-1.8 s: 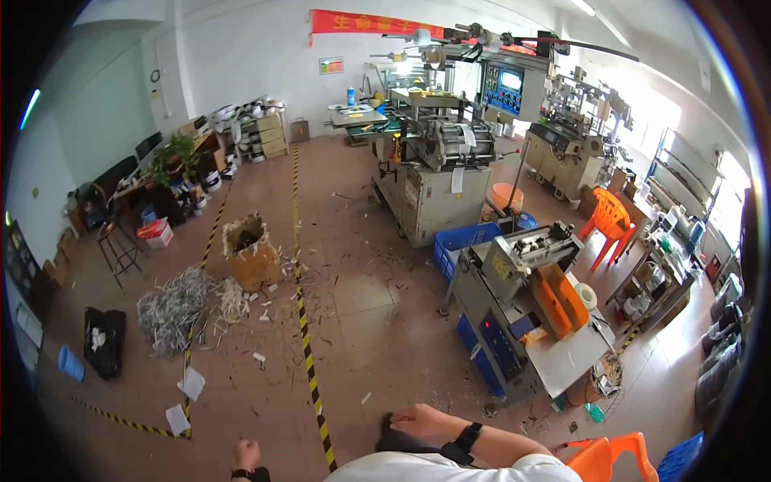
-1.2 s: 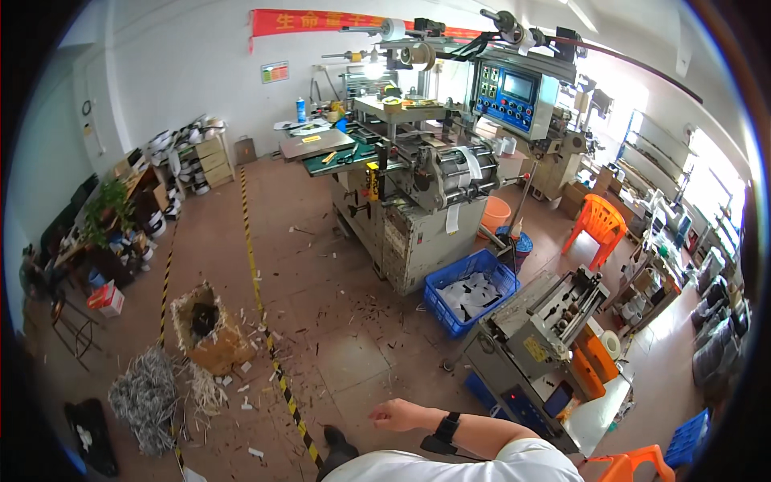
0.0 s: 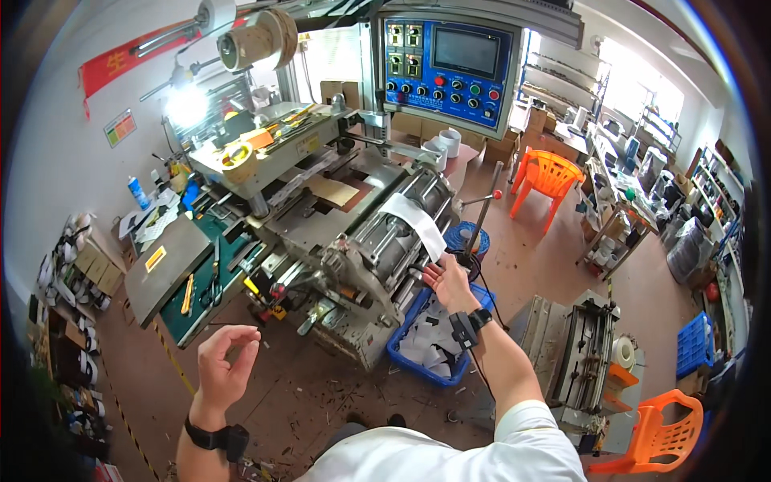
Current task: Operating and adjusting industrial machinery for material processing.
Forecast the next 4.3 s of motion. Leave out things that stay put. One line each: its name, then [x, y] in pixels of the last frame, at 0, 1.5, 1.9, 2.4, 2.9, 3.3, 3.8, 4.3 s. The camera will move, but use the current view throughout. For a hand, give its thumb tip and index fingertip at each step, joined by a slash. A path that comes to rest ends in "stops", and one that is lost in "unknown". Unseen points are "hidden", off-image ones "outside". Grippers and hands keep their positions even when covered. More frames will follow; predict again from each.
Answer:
white paper strip: [417, 222] [353, 197] [349, 197] [353, 221] [373, 200] [363, 197] [356, 190] [356, 191]
left hand: [249, 337]/[251, 329] [317, 188]/[316, 188] [317, 175]/[312, 173] [339, 205]/[333, 197] [366, 214]/[357, 209] [364, 212]/[354, 206] [340, 217]/[342, 209] [338, 217]/[342, 212]
right hand: [441, 256]/[434, 260] [459, 274]/[458, 274] [433, 282]/[429, 278] [425, 307]/[427, 306] [456, 203]/[453, 195] [374, 230]/[373, 216] [368, 228]/[364, 217] [369, 229]/[363, 217]

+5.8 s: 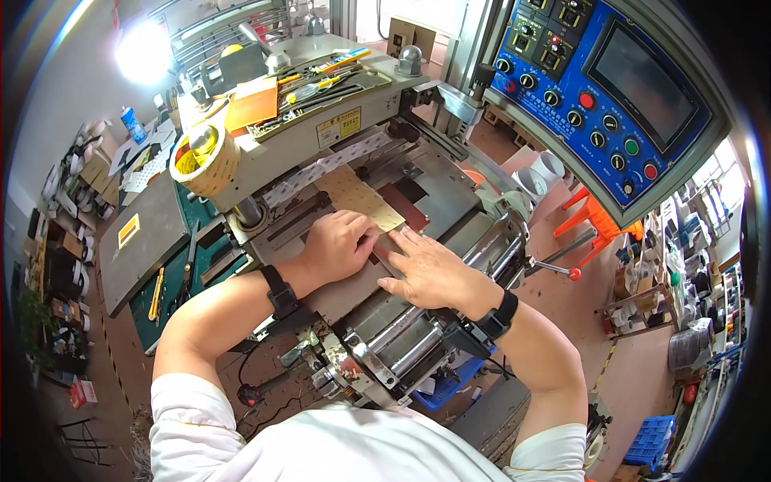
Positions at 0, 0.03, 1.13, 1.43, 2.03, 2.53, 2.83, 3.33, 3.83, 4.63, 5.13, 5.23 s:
white paper strip: [398, 249] [398, 249] [396, 253] [398, 252] [397, 255] [399, 254] [398, 253] [398, 254] [397, 251] [412, 261] stops
left hand: [373, 237]/[370, 228] [373, 238]/[370, 228] [365, 235]/[364, 228] [373, 250]/[367, 225] stops
right hand: [384, 284]/[390, 252] [383, 284]/[390, 251] [380, 289]/[391, 249] [381, 291]/[389, 253] [386, 292]/[392, 255] [385, 295]/[391, 255] [386, 294]/[390, 254] [385, 295]/[391, 254] [380, 294]/[388, 253] [482, 310]/[485, 285] [472, 347]/[451, 324] [469, 347]/[450, 323]

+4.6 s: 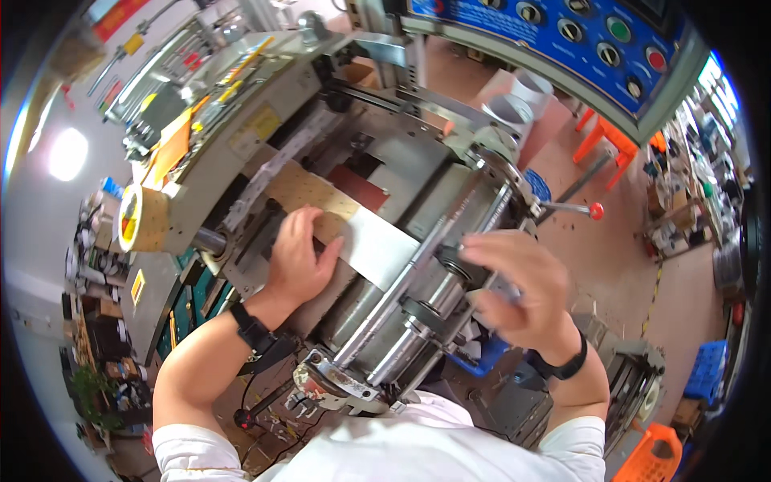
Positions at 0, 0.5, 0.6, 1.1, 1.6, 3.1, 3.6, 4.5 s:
white paper strip: [379, 249] [379, 249] [379, 249] [379, 249] [379, 249] [362, 254] [383, 242] [373, 239]
left hand: [337, 242]/[322, 213] [332, 238]/[318, 208] [330, 237]/[315, 207] [334, 240]/[317, 210] [331, 249]/[322, 220] [334, 260]/[340, 241] [336, 256]/[342, 238] [174, 362]/[179, 364]
right hand: [464, 299]/[462, 265] [479, 330]/[458, 301] [475, 331]/[457, 300] [459, 332]/[452, 303] [461, 332]/[444, 317] [366, 256]/[354, 228] [384, 223]/[379, 200] [555, 9]/outside

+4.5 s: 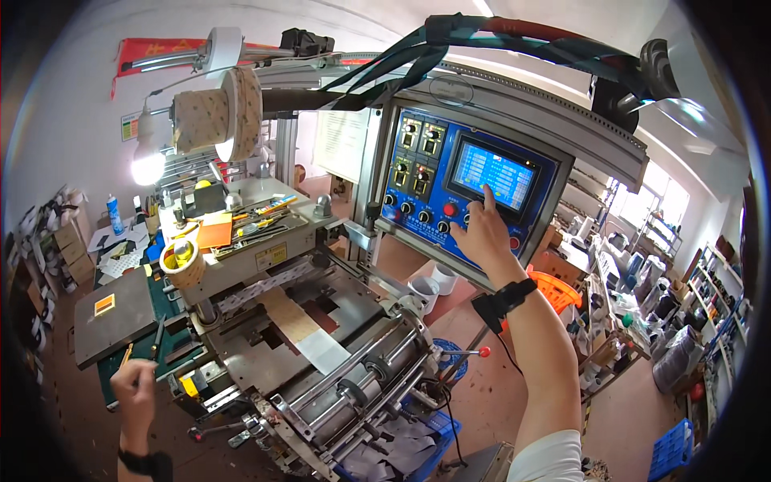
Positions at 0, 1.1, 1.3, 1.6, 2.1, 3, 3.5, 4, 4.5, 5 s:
left hand: [148, 367]/[150, 373] [213, 481]/outside outside outside outside unknown
right hand: [456, 225]/[475, 209] [491, 223]/[511, 211] [496, 223]/[515, 210] [491, 224]/[507, 209] [87, 454]/[78, 418] unknown

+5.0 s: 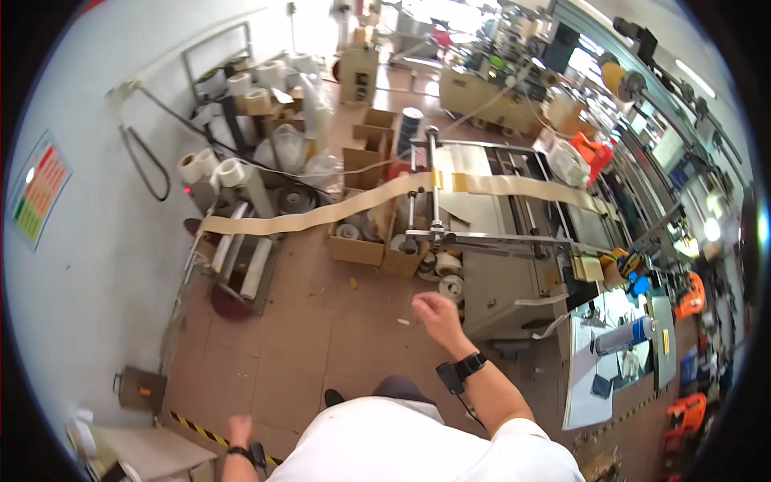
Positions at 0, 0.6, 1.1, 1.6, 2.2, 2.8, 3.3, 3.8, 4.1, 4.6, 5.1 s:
black-handled metal lever: [410, 245] [410, 245] [446, 239] stops
left hand: [251, 416]/[250, 423] [374, 200]/[372, 199] [416, 195]/[403, 197] [396, 203]/[383, 201] [419, 200]/[411, 200] [419, 202]/[410, 199] [421, 202]/[407, 198] [421, 201]/[411, 199] stops
right hand: [418, 304]/[415, 303] [474, 244]/[471, 243] [453, 237]/[450, 243] [460, 239]/[453, 247] [448, 243]/[447, 247] [418, 201]/[426, 202] [415, 204]/[421, 204] [417, 204]/[424, 205] [418, 205]/[425, 206] [420, 205]/[427, 211] [419, 187]/[422, 188]

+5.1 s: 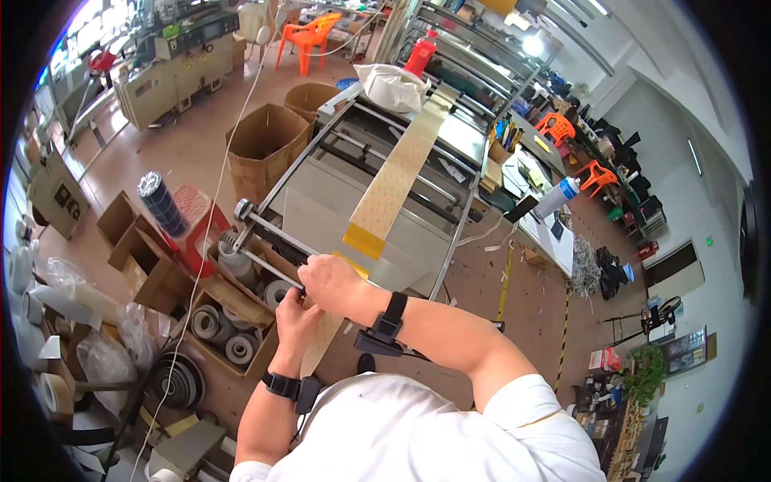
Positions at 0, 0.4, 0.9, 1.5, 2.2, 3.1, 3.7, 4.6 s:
long tan adhesive tape strip: [371, 227] [373, 222] [371, 219] [349, 221] [347, 210] [358, 212] [360, 216] hidden
small black guide clamp: hidden hidden hidden [482, 112] [468, 100] [452, 107] [452, 107] hidden
left hand: [326, 298]/[307, 295] [330, 296]/[308, 299] [324, 302]/[308, 299] [299, 306]/[286, 302] [306, 327]/[327, 319] [304, 344]/[334, 342] [307, 343]/[334, 342] unknown
right hand: [310, 283]/[314, 280] [316, 281]/[317, 277] [344, 293]/[342, 265] [513, 193]/[511, 181] [468, 106]/[470, 105] [449, 112]/[450, 108] [449, 109]/[456, 107] [429, 98]/[422, 93]

